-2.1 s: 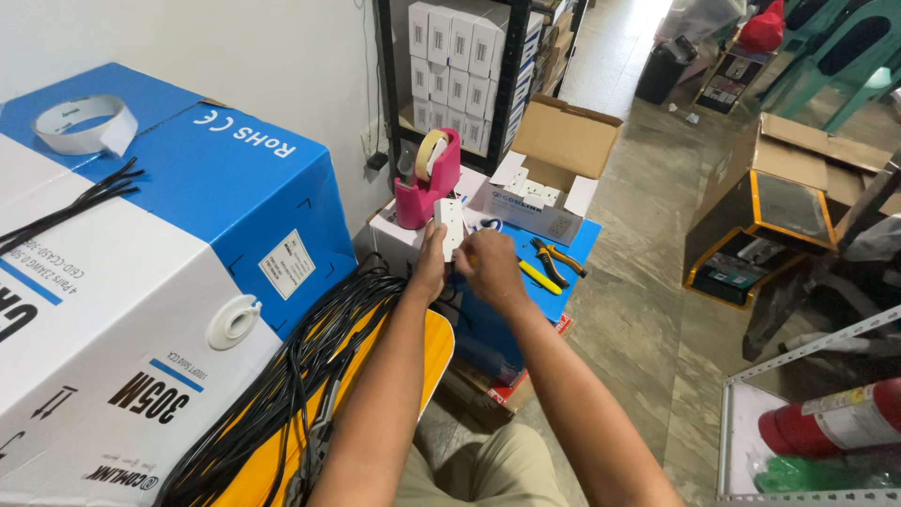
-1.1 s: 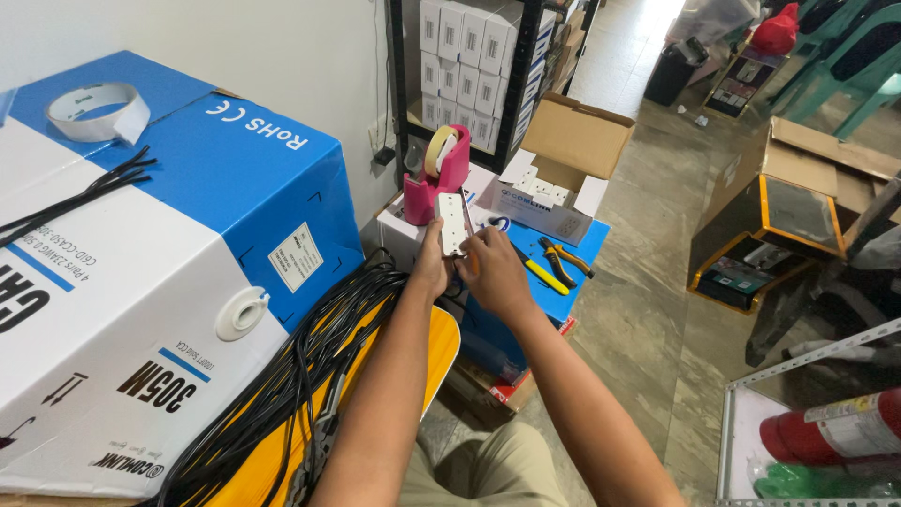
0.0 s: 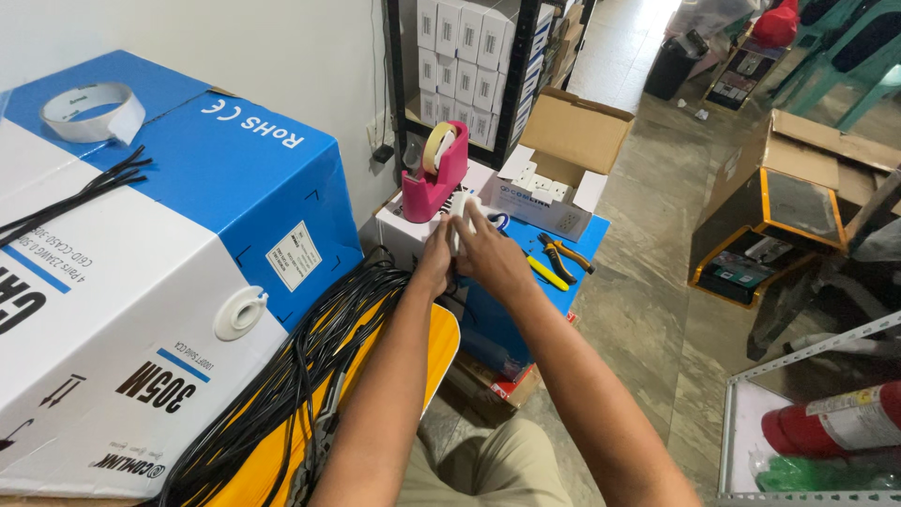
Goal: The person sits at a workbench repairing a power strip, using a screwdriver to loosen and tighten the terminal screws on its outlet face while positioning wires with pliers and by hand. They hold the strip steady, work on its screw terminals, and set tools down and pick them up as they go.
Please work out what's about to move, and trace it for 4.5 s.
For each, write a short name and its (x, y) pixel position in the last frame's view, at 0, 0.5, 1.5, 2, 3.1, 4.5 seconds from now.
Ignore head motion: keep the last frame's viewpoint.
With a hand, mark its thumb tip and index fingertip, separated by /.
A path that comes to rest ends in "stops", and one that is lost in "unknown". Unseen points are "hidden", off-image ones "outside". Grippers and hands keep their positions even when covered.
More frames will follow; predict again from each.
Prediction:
white outlet faceplate: (460, 217) (461, 215) (526, 222) (516, 232) stops
orange-handled screwdriver: (475, 246) (475, 246) (475, 246) (475, 246) (544, 265) (522, 256)
black power cord: (456, 301) (454, 299) (453, 269) stops
left hand: (442, 216)/(461, 214) (440, 217)/(459, 211) (429, 213)/(463, 216) (427, 214)/(462, 217) (424, 208)/(457, 216) (432, 213)/(456, 219)
right hand: (465, 262)/(458, 218) (465, 264)/(454, 220) (532, 235)/(542, 224) (509, 250)/(524, 239) (566, 272)/(578, 266) (528, 278)/(531, 262)

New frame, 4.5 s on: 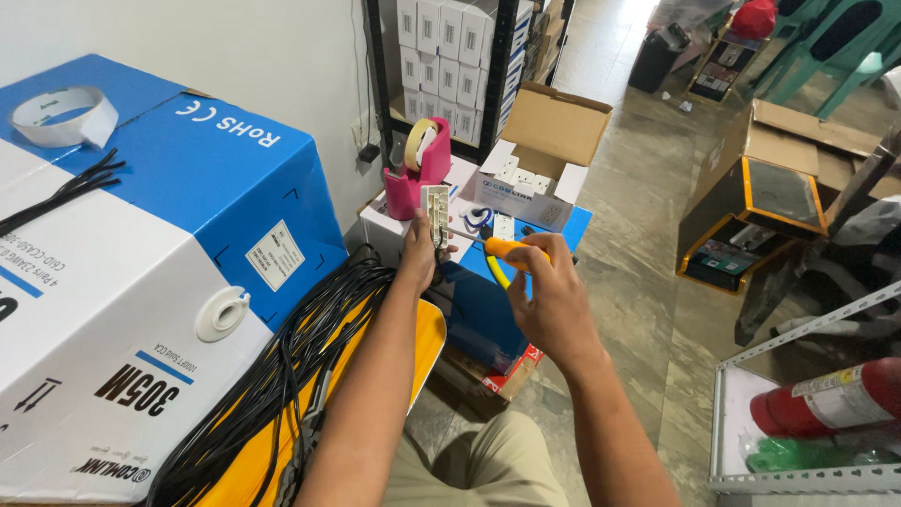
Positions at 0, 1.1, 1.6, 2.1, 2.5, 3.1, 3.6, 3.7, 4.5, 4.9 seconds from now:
left hand: (419, 211)/(443, 216) (416, 209)/(442, 212) (422, 209)/(441, 212) (419, 209)/(442, 210) (434, 217)/(443, 213) (442, 224)/(444, 214) (435, 216)/(445, 213) (433, 214)/(444, 212) (416, 212)/(442, 212) (416, 211)/(443, 212)
right hand: (512, 270)/(514, 254) (518, 250)/(537, 239) (516, 242)/(539, 212) (521, 244)/(545, 207) (529, 235)/(541, 219) (518, 242)/(538, 220) (516, 252)/(537, 218) (513, 245)/(536, 229) (525, 244)/(545, 236) (517, 245)/(537, 238)

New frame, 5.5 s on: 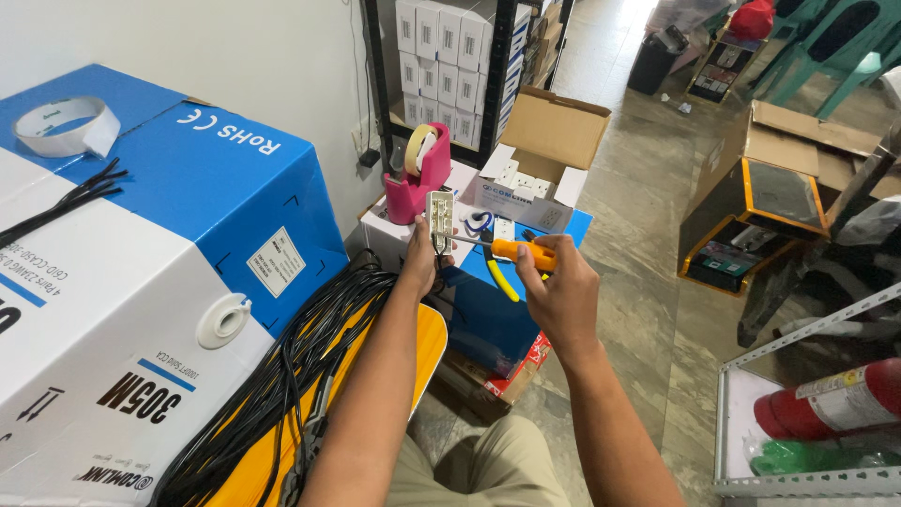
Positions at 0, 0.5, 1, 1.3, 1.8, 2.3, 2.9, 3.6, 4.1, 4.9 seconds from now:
orange-handled screwdriver: (510, 251) (507, 250) (500, 245) (499, 245) (493, 239) (492, 242) (497, 244) (499, 241) (500, 247) (517, 245)
right hand: (521, 247)/(539, 244) (516, 247)/(537, 247) (506, 255)/(519, 226) (506, 240)/(517, 220) (497, 250)/(501, 212) (491, 238)/(509, 221) (499, 248)/(522, 232) (504, 246)/(520, 214) (501, 245)/(519, 226) (514, 254)/(529, 246)

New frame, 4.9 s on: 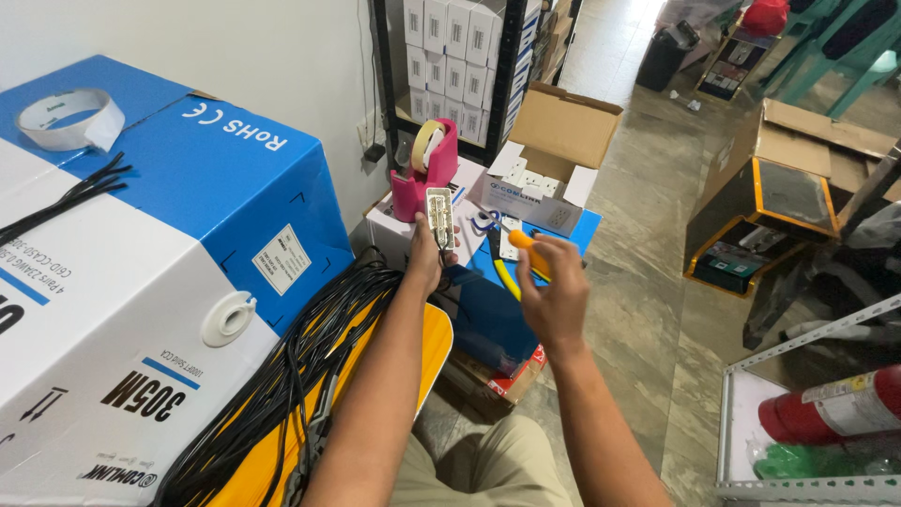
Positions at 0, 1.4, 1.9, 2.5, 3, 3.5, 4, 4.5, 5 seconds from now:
white power strip base: (439, 215) (461, 218) (469, 219) (458, 217) (450, 216) (449, 218) (455, 220) stops
orange-handled screwdriver: (524, 245) hidden hidden (475, 252) stops
black power cord: (443, 261) (458, 262) (462, 260) (471, 251) stops
left hand: (418, 215)/(446, 217) (438, 217)/(460, 222) (445, 217)/(460, 222) (478, 240)/(470, 218) stops
right hand: (521, 253)/(536, 246) (463, 238)/(472, 238) (466, 239)/(471, 240) (487, 226)/(490, 226) (485, 233)/(494, 227) (484, 232)/(495, 225) (487, 231)/(494, 229) (488, 233)/(496, 228) (483, 229)/(480, 235)

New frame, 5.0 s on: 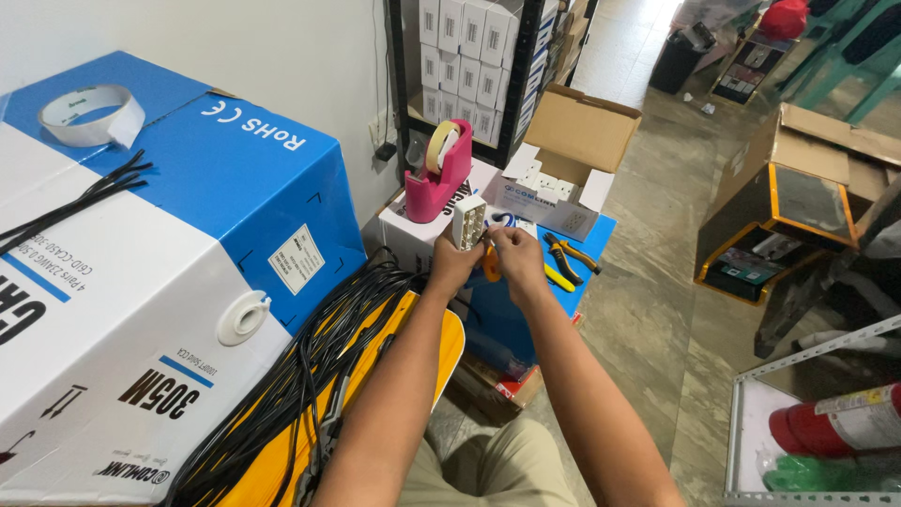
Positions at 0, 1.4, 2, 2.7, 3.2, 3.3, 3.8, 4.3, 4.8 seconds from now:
white power strip base: (469, 223) (450, 215) (460, 222) (455, 223) (446, 221) stops
black power cord: (484, 251) (473, 244) (474, 255) (473, 258) (488, 243) (488, 242) (457, 246) (450, 244) (445, 242)
left hand: (487, 241)/(480, 224) (481, 236)/(473, 221) (480, 245)/(471, 220) (458, 226)/(441, 230) (480, 224)/(482, 227) (481, 236)/(486, 244) (463, 247)/(465, 238) (450, 245)/(420, 251) (445, 231)/(454, 238)
right hand: (495, 231)/(490, 237) (527, 238)/(530, 234) (482, 230)/(484, 236) (486, 241)/(487, 246) (499, 225)/(502, 227) (493, 220)/(497, 224) (411, 256)/(413, 242) (413, 254)/(423, 245) (509, 258)/(507, 258)

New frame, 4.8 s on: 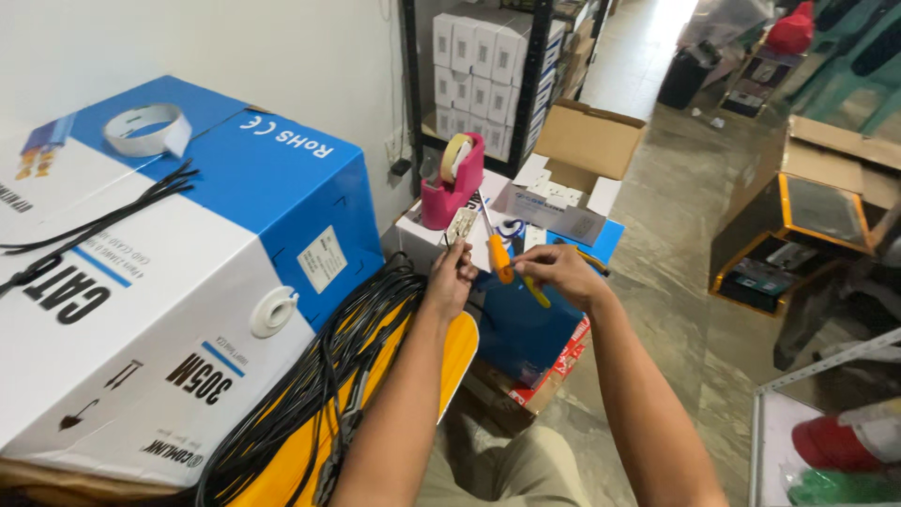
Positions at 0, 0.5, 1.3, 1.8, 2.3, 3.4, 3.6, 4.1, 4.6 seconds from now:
black power cord: (458, 251) (507, 266) (505, 259) (508, 260) (508, 262) (514, 263) (508, 261) (469, 252) (473, 252)
yellow-handled wire stripper: (534, 283) (534, 283) (534, 283) (534, 283) (534, 283) (534, 283) (534, 283) (524, 262) (528, 256)
left hand: (458, 240)/(466, 247) (518, 275)/(517, 271) (511, 261)/(514, 257) (519, 266)/(521, 266) (517, 268)/(519, 266) (521, 269)/(523, 265) (516, 264)/(520, 263) (487, 245)/(485, 247) (491, 249)/(490, 246)
right hand: (521, 265)/(518, 265) (537, 263)/(529, 266) (527, 260)/(524, 252) (528, 268)/(524, 262) (529, 268)/(531, 274) (538, 260)/(539, 265) (535, 260)/(531, 266) (523, 288)/(534, 281) (541, 273)/(550, 270)

